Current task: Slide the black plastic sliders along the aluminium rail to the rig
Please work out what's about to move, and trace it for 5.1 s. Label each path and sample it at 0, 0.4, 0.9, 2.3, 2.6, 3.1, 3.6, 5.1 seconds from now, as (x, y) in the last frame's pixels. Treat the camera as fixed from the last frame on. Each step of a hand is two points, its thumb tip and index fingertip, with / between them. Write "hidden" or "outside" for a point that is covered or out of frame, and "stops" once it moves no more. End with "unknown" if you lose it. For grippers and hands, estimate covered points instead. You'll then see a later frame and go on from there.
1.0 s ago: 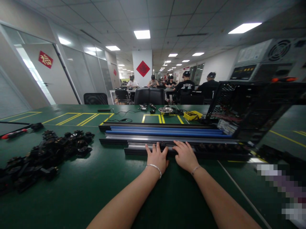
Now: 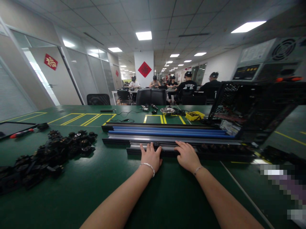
black plastic slider: (157, 146) (153, 146) (150, 146) (138, 144) (135, 145) (130, 144) (103, 149) (92, 150)
left hand: (162, 160)/(160, 147) (158, 159)/(157, 147) (156, 159)/(154, 146) (145, 155)/(142, 143) (143, 155)/(139, 143) (138, 153)/(134, 143) (112, 148)/(107, 146) (154, 152)/(153, 145)
right hand: (180, 155)/(174, 150) (180, 155)/(174, 151) (180, 155)/(174, 151) (181, 155)/(174, 151) (181, 155)/(175, 151) (181, 155)/(174, 151) (181, 155)/(175, 151) (189, 147)/(191, 143)

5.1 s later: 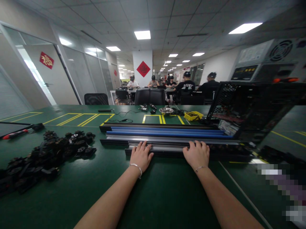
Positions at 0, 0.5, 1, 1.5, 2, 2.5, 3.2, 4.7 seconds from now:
black plastic slider: hidden (191, 145) (190, 146) (187, 146) (185, 146) (184, 146) (177, 148) (162, 147)
right hand: (187, 148)/(189, 143) (190, 147)/(189, 141) (189, 147)/(189, 141) (185, 147)/(186, 141) (183, 147)/(184, 141) (182, 147)/(182, 142) (178, 150)/(174, 144) (175, 158)/(165, 146)

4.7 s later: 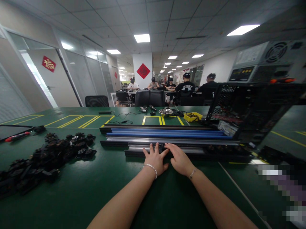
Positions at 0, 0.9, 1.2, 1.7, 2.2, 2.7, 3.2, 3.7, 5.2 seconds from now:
black plastic slider: (162, 148) (160, 148) (157, 147) (152, 147) (149, 147) (146, 147) (144, 147) (140, 147) (129, 147)
left hand: (169, 166)/(168, 148) (164, 162)/(165, 148) unknown
right hand: (175, 159)/(164, 147) (179, 157)/(172, 145) stops

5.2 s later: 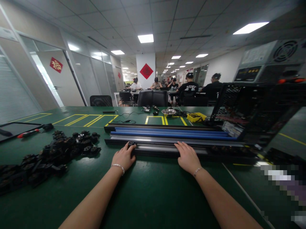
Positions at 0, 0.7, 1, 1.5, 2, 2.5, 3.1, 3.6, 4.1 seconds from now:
black plastic slider: (132, 145) (127, 145) (115, 146) (98, 147) (100, 150) stops
black plastic slider: (210, 150) (210, 150) (210, 150) (210, 150) hidden hidden hidden hidden (202, 147)
left hand: (133, 156)/(135, 146) (129, 154)/(130, 145) (124, 152)/(120, 148) (108, 149)/(104, 147) (153, 154)/(151, 144) (152, 155)/(151, 145) stops
right hand: (182, 156)/(175, 145) (182, 156)/(175, 144) (182, 156)/(175, 144) (182, 156)/(175, 144) (197, 147)/(196, 141) (201, 148)/(201, 142) (204, 147)/(209, 142) (204, 147)/(209, 142) (202, 145)/(205, 141)

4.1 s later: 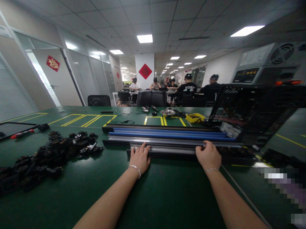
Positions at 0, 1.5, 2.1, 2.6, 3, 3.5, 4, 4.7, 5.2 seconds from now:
black plastic slider: (202, 148) (192, 150) (188, 150) (185, 149) (182, 149) (179, 149) (176, 149) (171, 149) (168, 149)
left hand: (149, 158)/(150, 147) (149, 158)/(150, 147) (149, 158)/(150, 147) (149, 158)/(150, 147) (149, 158)/(150, 147) (149, 158)/(150, 147) (149, 158)/(150, 147) (149, 158)/(150, 147) (155, 163)/(157, 152)
right hand: (201, 146)/(204, 142) (199, 147)/(199, 140) (197, 147)/(195, 141) (193, 148)/(188, 147) (190, 149)/(185, 148) (187, 149)/(182, 149) (184, 150)/(178, 149) (179, 153)/(172, 148) (177, 154)/(169, 148)

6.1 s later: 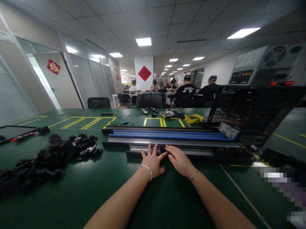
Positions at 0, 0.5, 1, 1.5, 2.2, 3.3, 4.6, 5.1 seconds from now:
black plastic slider: (162, 149) (162, 149) (158, 149) (152, 148) (144, 148) (134, 147) (114, 146) (84, 146)
left hand: (165, 170)/(167, 152) (165, 165)/(167, 150) (161, 164)/(162, 150) (154, 163)/(155, 149) (146, 162)/(148, 149) (134, 161)/(137, 149) (119, 154)/(117, 146) (90, 146)/(81, 144)
right hand: (169, 155)/(164, 149) (171, 156)/(165, 148) (175, 152)/(171, 149) (175, 152)/(173, 154) (175, 152)/(174, 156) stops

